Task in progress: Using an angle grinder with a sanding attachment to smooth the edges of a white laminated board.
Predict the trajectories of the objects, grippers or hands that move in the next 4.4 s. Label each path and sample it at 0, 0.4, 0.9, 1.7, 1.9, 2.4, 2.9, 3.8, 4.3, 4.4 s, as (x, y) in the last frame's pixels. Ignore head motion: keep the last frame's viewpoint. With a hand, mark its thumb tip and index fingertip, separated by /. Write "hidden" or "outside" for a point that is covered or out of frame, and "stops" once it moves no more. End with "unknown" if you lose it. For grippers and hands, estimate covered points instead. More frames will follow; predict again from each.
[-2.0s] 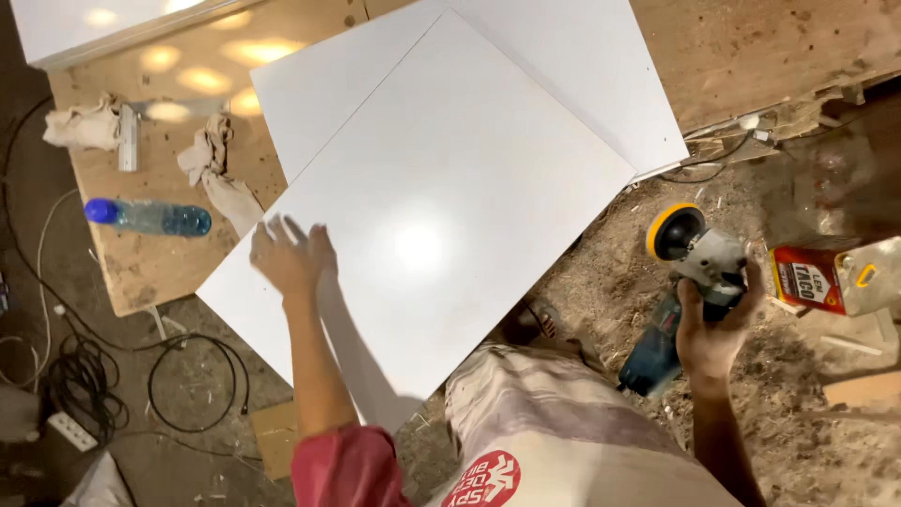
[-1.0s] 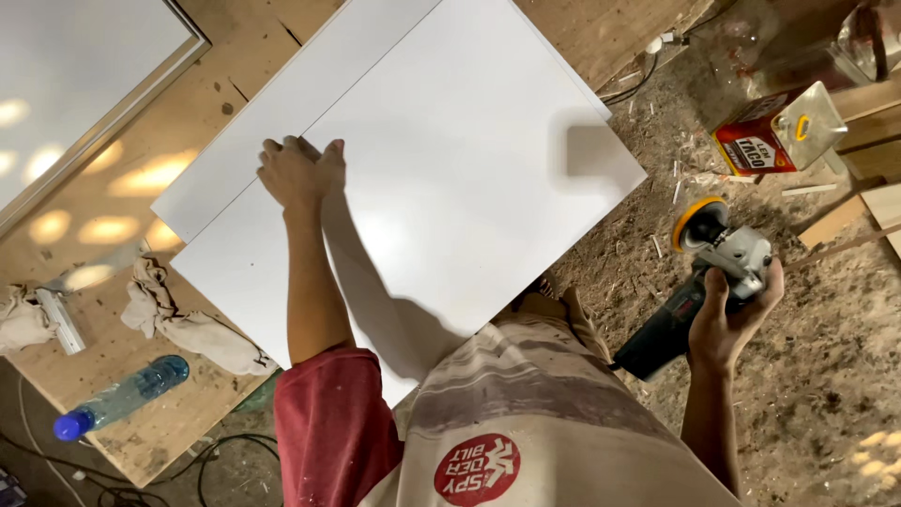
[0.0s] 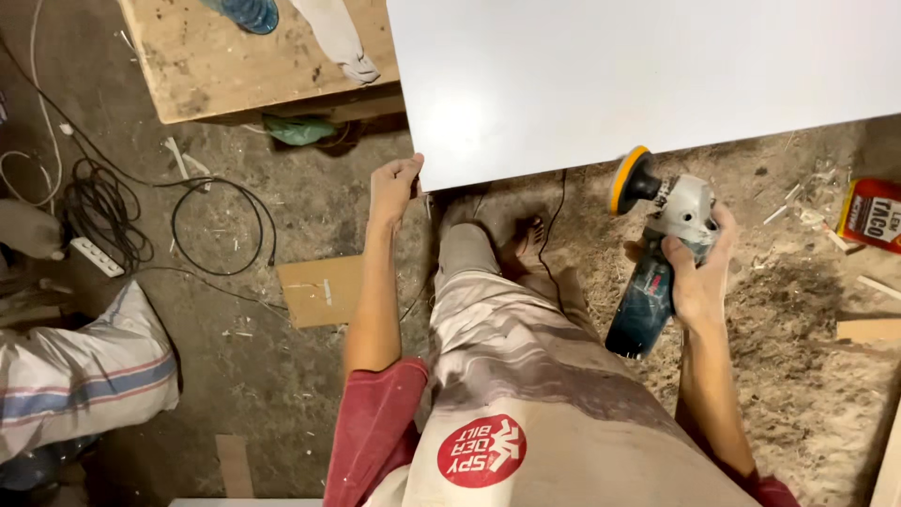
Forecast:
angle grinder with yellow sanding pad: (664, 249) (499, 255) (459, 247) (463, 248) (445, 236) (576, 215) (757, 190) (769, 237) (486, 248) (471, 247)
white laminated board: (633, 63) (541, 127) (487, 151) (477, 155) (482, 145) (503, 97) (538, 11) outside (496, 140) (494, 145)
left hand: (417, 160)/(424, 167) (428, 150)/(431, 162) (424, 157)/(426, 175) (427, 150)/(424, 177) (429, 155)/(423, 177) (411, 160)/(417, 177) (381, 152)/(387, 164) (395, 145)/(404, 161) (425, 142)/(423, 170) (425, 139)/(427, 163)
right hand: (675, 242)/(704, 211) (477, 287)/(535, 243) (439, 272)/(484, 244) (443, 266)/(490, 240) (425, 265)/(462, 240) (547, 221)/(608, 201) (723, 197)/(787, 177) (747, 247)/(818, 231) (469, 276)/(479, 257) (448, 275)/(484, 249)

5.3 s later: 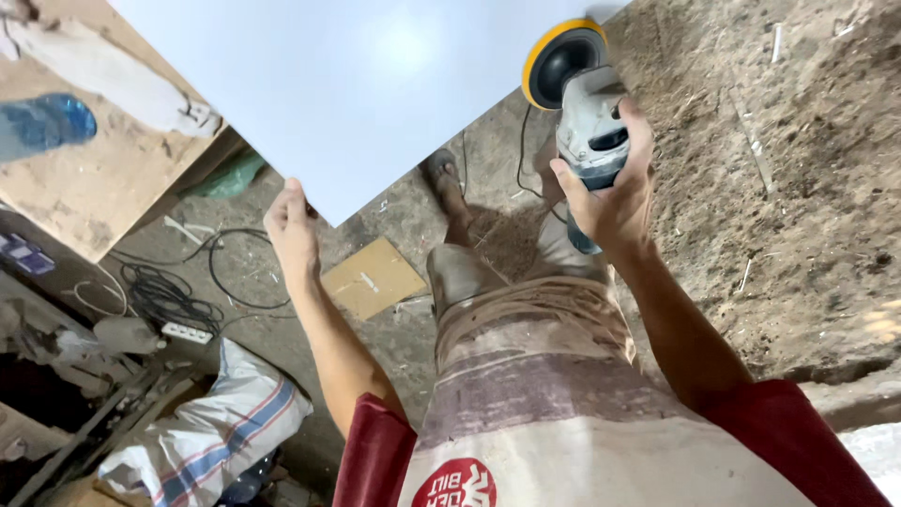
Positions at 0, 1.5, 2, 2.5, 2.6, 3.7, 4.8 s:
angle grinder with yellow sanding pad: (588, 130) (600, 187) (420, 251) (433, 225) (473, 199) outside outside
white laminated board: (352, 63) (368, 51) (426, 79) (383, 63) (373, 47) outside outside
left hand: (293, 186)/(314, 211) (285, 183)/(291, 184) (311, 163)/(328, 167) (309, 173)/(325, 179) (305, 174)/(323, 180) (437, 121)/(427, 128) outside
right hand: (552, 160)/(628, 98) (565, 220)/(623, 152) (410, 285)/(436, 240) (414, 266)/(449, 219) (444, 239)/(486, 187) outside outside

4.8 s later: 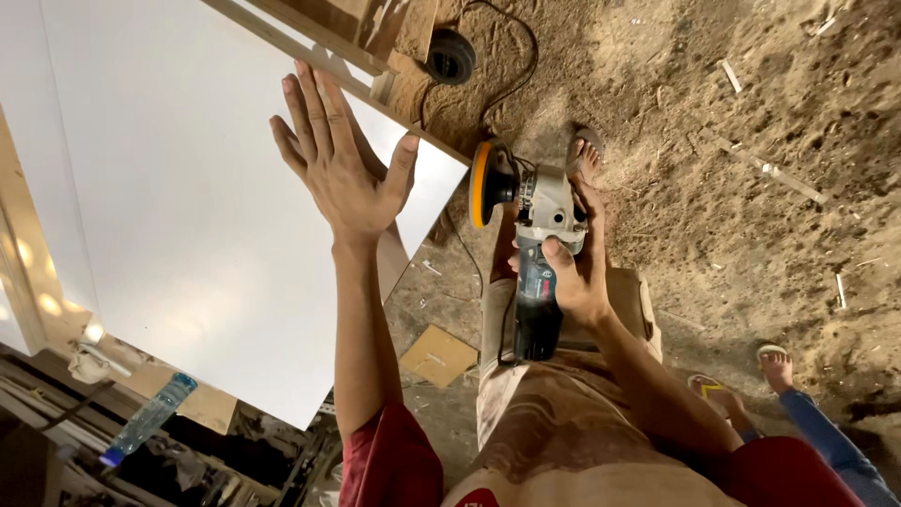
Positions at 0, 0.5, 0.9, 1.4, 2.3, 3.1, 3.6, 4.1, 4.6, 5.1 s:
angle grinder with yellow sanding pad: (538, 237) (543, 235) (546, 232) (545, 237) (751, 247) (787, 345) (566, 465) (515, 442) (434, 454) (378, 434)
white laminated board: (232, 190) (229, 183) (231, 179) (232, 182) (271, 224) (232, 303) (227, 232) (284, 200) (371, 251) (383, 276)
left hand: (413, 136)/(321, 75) (410, 136)/(317, 74) (411, 138)/(317, 74) (412, 138)/(321, 76) (361, 322)/(380, 293) (176, 484)/(187, 490) (97, 388)/(103, 397) (146, 362)/(141, 351) (320, 376)/(339, 378) (326, 368)/(332, 368)
right hand: (546, 245)/(570, 183) (546, 238)/(565, 179) (551, 236)/(567, 174) (551, 241)/(566, 180) (799, 222)/(859, 139) outside/(845, 282) outside/(597, 422) (516, 476)/(516, 394) (446, 452)/(424, 452) (393, 435)/(372, 446)

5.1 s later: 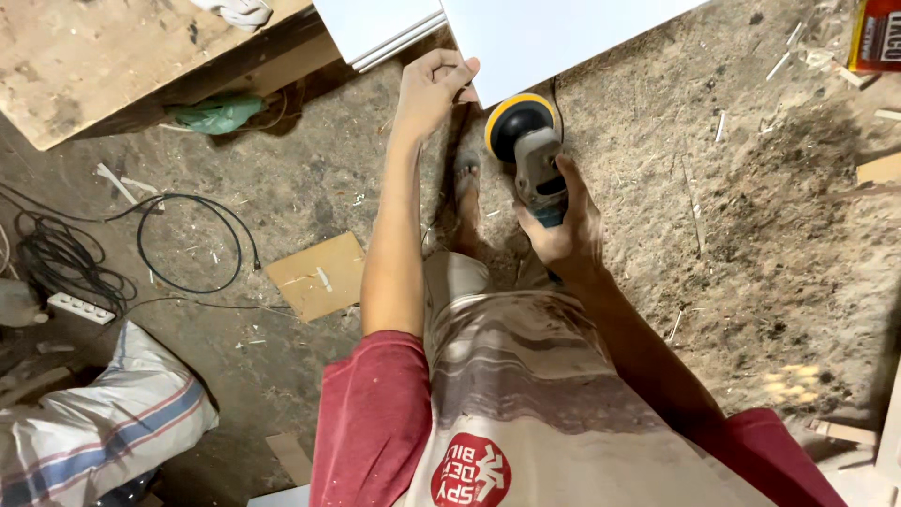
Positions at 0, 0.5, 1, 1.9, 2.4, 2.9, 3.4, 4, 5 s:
angle grinder with yellow sanding pad: (536, 169) (539, 164) (542, 160) (724, 73) outside (662, 147) (517, 161) (697, 90) (713, 156)
white laminated board: (549, 31) (540, 39) (534, 39) outside outside outside (538, 21) outside outside
left hand: (474, 60)/(469, 74) (476, 61)/(473, 68) (475, 60)/(472, 69) (446, 76)/(441, 77) (428, 83)/(429, 87) (441, 76)/(436, 82) (473, 63)/(462, 75) (460, 78)/(453, 84) (442, 116)/(428, 116)
right hand: (516, 198)/(560, 161) (511, 199)/(561, 153) (517, 190)/(572, 153) (685, 88)/(773, 41) (862, 12)/outside (629, 180)/(700, 136) (494, 204)/(536, 159) (660, 120)/(736, 72) (679, 176)/(755, 130)

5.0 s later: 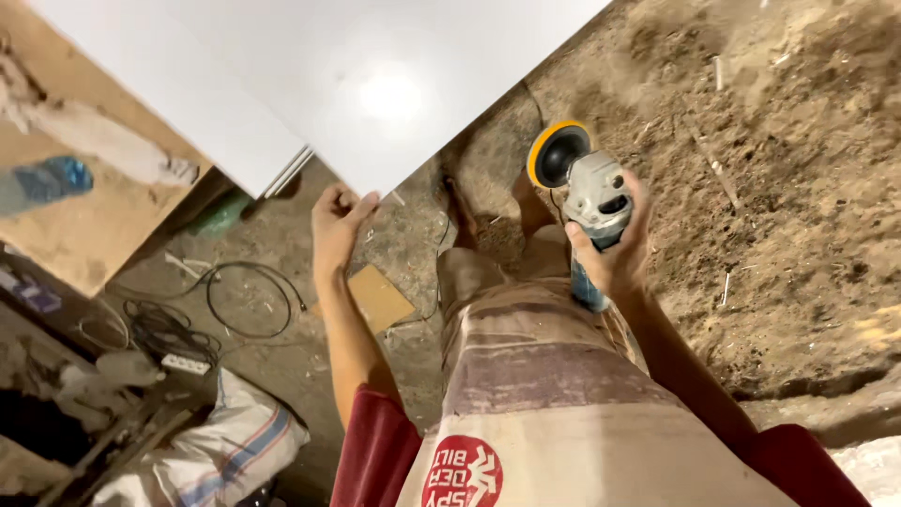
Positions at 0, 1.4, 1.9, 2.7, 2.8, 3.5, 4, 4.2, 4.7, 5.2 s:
angle grinder with yellow sanding pad: (591, 204) (442, 237) (502, 175) (774, 65) (759, 66) (740, 41) (738, 39) (733, 34) (728, 38) (724, 45)
white laminated board: (387, 63) (391, 122) (391, 52) outside outside outside outside outside outside outside
left hand: (365, 202)/(356, 203) (362, 174)/(364, 179) (361, 175)/(365, 178) (568, 56)/outside (559, 46)/outside (539, 57)/outside (543, 55)/outside (543, 53)/outside (544, 50)/outside (548, 49)/outside
right hand: (566, 226)/(624, 173) (426, 268)/(459, 232) (477, 221)/(518, 171) (789, 34)/outside (775, 23)/outside (749, 29)/outside (734, 32)/outside (730, 28)/outside (727, 32)/outside (726, 36)/(718, 5)

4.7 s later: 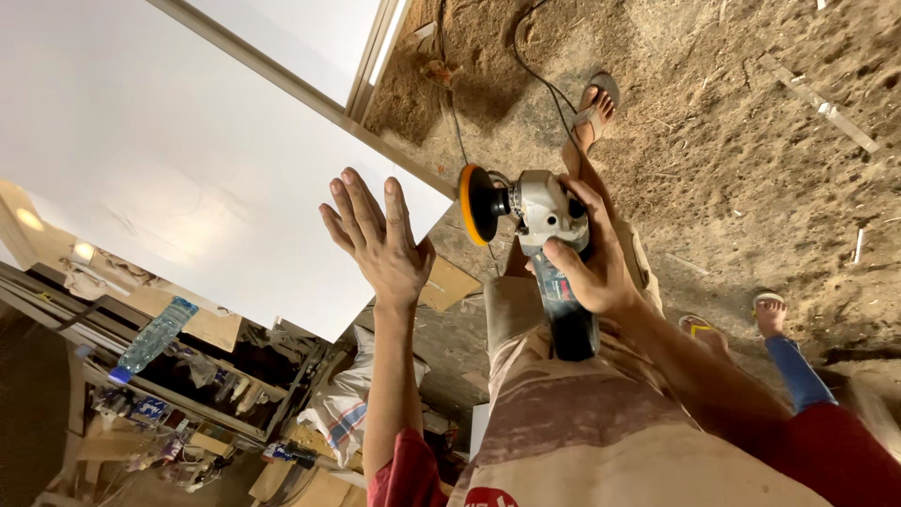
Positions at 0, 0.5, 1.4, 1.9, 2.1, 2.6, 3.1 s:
angle grinder with yellow sanding pad: (550, 248) (549, 253) (678, 260) (702, 249) (682, 236) (640, 187) (729, 183)
white laminated board: (183, 158) (182, 154) (171, 166) (110, 311) (99, 348) (100, 443) (201, 403)
left hand: (412, 235)/(389, 180) (414, 235)/(390, 182) (416, 158)/(293, 102) (189, 364)/outside (84, 457)/outside outside (337, 450)/(300, 407)
right hand: (539, 254)/(558, 181) (540, 257)/(559, 184) (701, 243)/(736, 189) (740, 236)/(800, 174) (719, 223)/(773, 173) (656, 172)/(722, 107) (762, 156)/(865, 66)

